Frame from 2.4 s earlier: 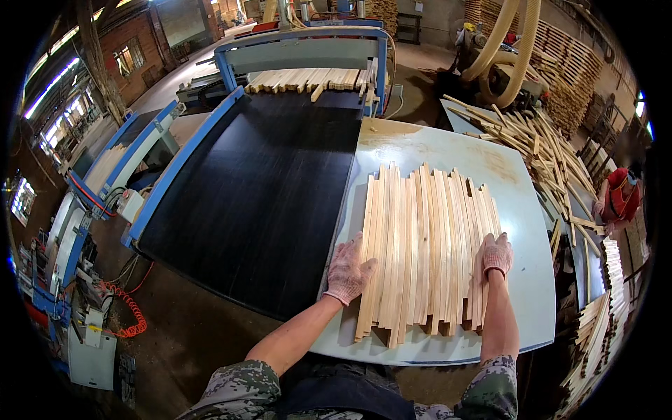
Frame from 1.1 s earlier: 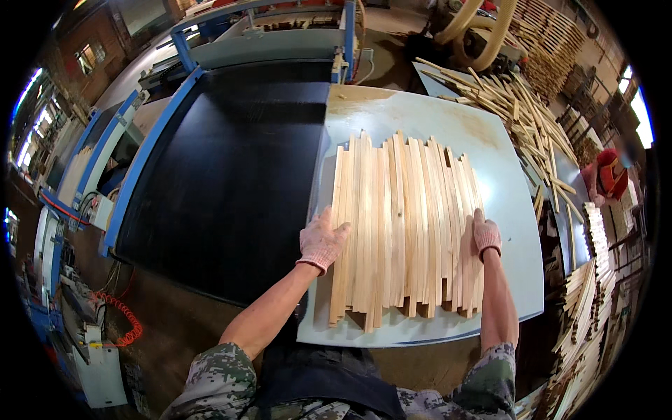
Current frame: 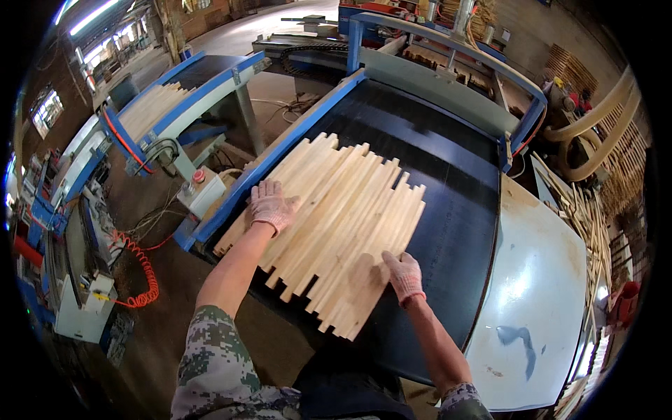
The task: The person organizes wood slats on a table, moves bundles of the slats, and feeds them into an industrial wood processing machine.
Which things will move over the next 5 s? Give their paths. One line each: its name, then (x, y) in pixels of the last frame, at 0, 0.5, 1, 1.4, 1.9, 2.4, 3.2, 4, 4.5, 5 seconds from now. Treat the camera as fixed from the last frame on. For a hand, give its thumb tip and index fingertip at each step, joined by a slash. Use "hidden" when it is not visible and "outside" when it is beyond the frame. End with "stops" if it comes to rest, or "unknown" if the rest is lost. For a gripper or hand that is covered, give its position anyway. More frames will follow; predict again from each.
wide bundle of pale wood slats: (334, 226) (336, 208) (321, 208) stops
left hand: (296, 198)/(276, 180) (285, 183)/(269, 168) (446, 238)/(449, 226) (500, 389)/(503, 384) outside outside (548, 416)/(549, 407) (554, 411)/(557, 402) (556, 411)/(559, 402) (570, 399)/(575, 389)
right hand: (385, 253)/(391, 264) (366, 256)/(372, 249) (445, 362)/(441, 339) outside outside outside unknown

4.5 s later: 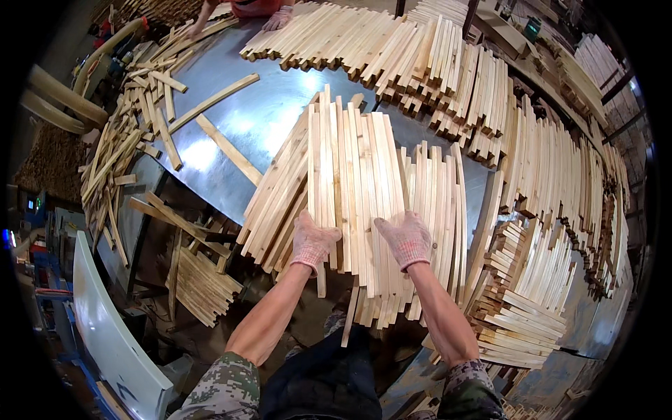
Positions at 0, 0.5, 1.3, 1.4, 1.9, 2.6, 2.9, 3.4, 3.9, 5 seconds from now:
bundle of pale wood slats: (355, 194) (212, 252) (136, 396) (136, 395) (124, 388) (120, 407) (121, 408) (106, 403) (106, 403) hidden
left hand: (335, 232)/(313, 220) (221, 296)/(202, 276) (157, 405)/(154, 406) (153, 403)/(152, 400) (134, 394)/(130, 394) (132, 410)/(127, 409) outside outside/(224, 419) (215, 398)/(219, 399) (245, 238)/(238, 223)
right hand: (377, 223)/(406, 218) (258, 287)/(293, 272) (157, 395)/(159, 380) (155, 393)/(157, 378) (138, 381)/(140, 367) (129, 402)/(128, 392) (129, 403)/(128, 396) outside (184, 408)/(184, 401) (335, 261)/(345, 256)

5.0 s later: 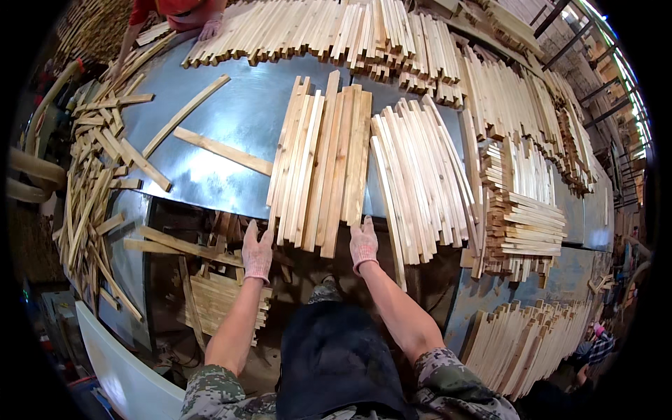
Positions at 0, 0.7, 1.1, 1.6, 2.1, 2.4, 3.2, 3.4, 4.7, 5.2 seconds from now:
bundle of knotty wood slats: (320, 166) (311, 153) (316, 156) (318, 157) (399, 152) (423, 170) (415, 175) (415, 175) (400, 194) (392, 199)
bundle of pinkish wood slats: (422, 181) (422, 181) (422, 181) (422, 181) (422, 181) (422, 181) (437, 184) (439, 182) (428, 217) (431, 216)
left hand: (268, 231)/(253, 221) (278, 205)/(265, 192) (295, 210)/(286, 202) (301, 207)/(288, 189) (369, 217)/(350, 191) (389, 221)/(374, 200) (381, 215)/(370, 208) (383, 213)/(374, 206) (327, 210)/(330, 221) (340, 207)/(349, 214)
right hand: (355, 223)/(359, 218) (335, 218)/(332, 218) (336, 200)/(348, 200) (335, 191)/(352, 194) (403, 203)/(419, 202) (419, 213)/(430, 211) (448, 190)/(453, 191) (447, 188)/(453, 193) (437, 228)/(428, 239) (430, 226)/(422, 228)

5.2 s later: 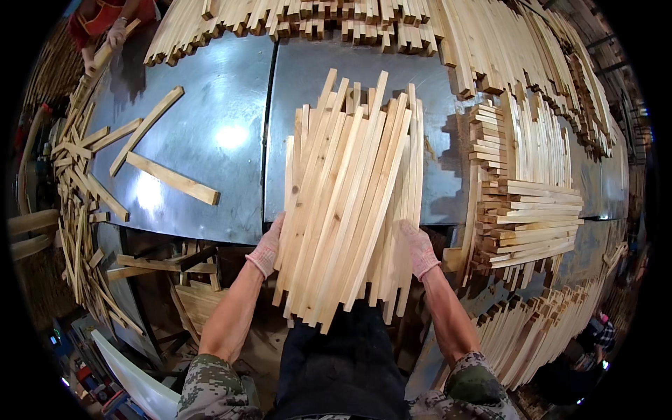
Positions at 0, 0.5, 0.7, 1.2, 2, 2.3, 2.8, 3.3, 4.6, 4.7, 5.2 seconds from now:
bundle of knotty wood slats: (338, 205) (347, 217) (347, 229) (239, 293) outside outside outside outside outside stops
bundle of pinkish wood slats: (401, 215) (412, 221) (413, 220) (307, 202) (224, 405) (210, 409) (187, 402) (184, 410) outside stops
small bunch of wood slats: hidden hidden hidden hidden hidden hidden hidden (201, 418) outside outside outside
left hand: (285, 212)/(302, 215) (299, 225)/(317, 229) (298, 243)/(316, 244) (204, 348)/(229, 329) outside outside outside outside outside stops
right hand: (404, 223)/(397, 223) (405, 242)/(402, 238) (405, 247)/(405, 245) (332, 279)/(328, 263) outside outside outside/(179, 412) (180, 419)/(171, 407) outside outside outside

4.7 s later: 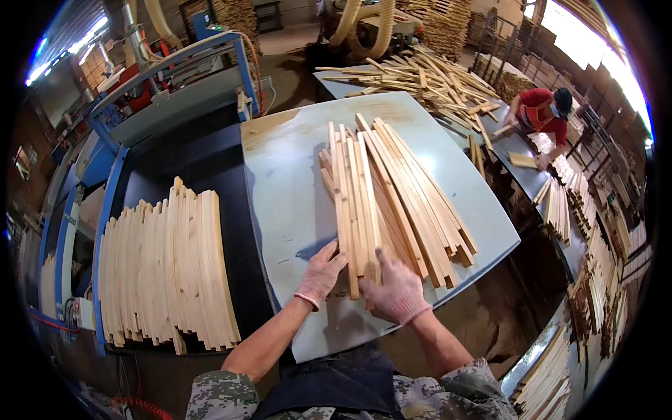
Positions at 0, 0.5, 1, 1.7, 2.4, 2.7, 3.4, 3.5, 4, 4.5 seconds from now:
small bunch of wood slats: (354, 208) (342, 191) (262, 247) (231, 141) stops
single long wood slat: hidden hidden (375, 244) (375, 244) (375, 244) (375, 244) (375, 244) (375, 244) (340, 252) (358, 233)
left hand: (346, 253)/(345, 240) (346, 256)/(329, 235) (207, 323)/(211, 308) (94, 311)/(77, 308) (107, 311)/(100, 299) (180, 260)/(181, 245) (318, 170)/(308, 161) (318, 162)/(310, 152) (316, 152)/(310, 151) (325, 135)/(322, 133)
right hand: (363, 280)/(385, 247) (329, 229)/(354, 193) (238, 265)/(254, 234) (297, 229)/(301, 209) (279, 273)/(292, 253) (295, 306)/(304, 284) (391, 323)/(401, 301) (390, 324)/(399, 302) (393, 325)/(399, 301) (399, 332)/(409, 306)

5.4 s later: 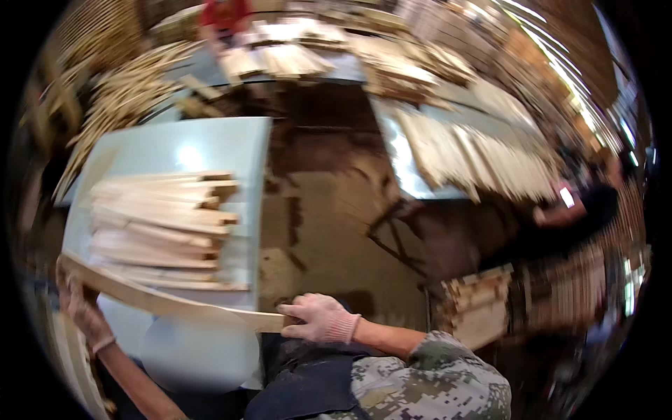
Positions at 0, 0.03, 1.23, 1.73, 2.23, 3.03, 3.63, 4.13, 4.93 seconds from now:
single long wood slat: (168, 304) (173, 304) (473, 321) (473, 300) (470, 297) (471, 296) (474, 295) (476, 290) hidden
left hand: (72, 269)/(68, 252) (74, 264)/(70, 246) (372, 308)/(363, 303) (348, 329)/(348, 332) (365, 326)/(363, 328) (375, 325)/(371, 327) (370, 326)/(359, 324) (370, 332)/(360, 330) (352, 337)/(339, 338)
right hand: (292, 329)/(286, 308) (295, 331)/(290, 307) (463, 326)/(459, 328) (466, 300)/(463, 306) (462, 296)/(458, 300) (464, 295)/(458, 297) (465, 294)/(461, 298) (466, 288)/(465, 296) (426, 323)/(427, 324)

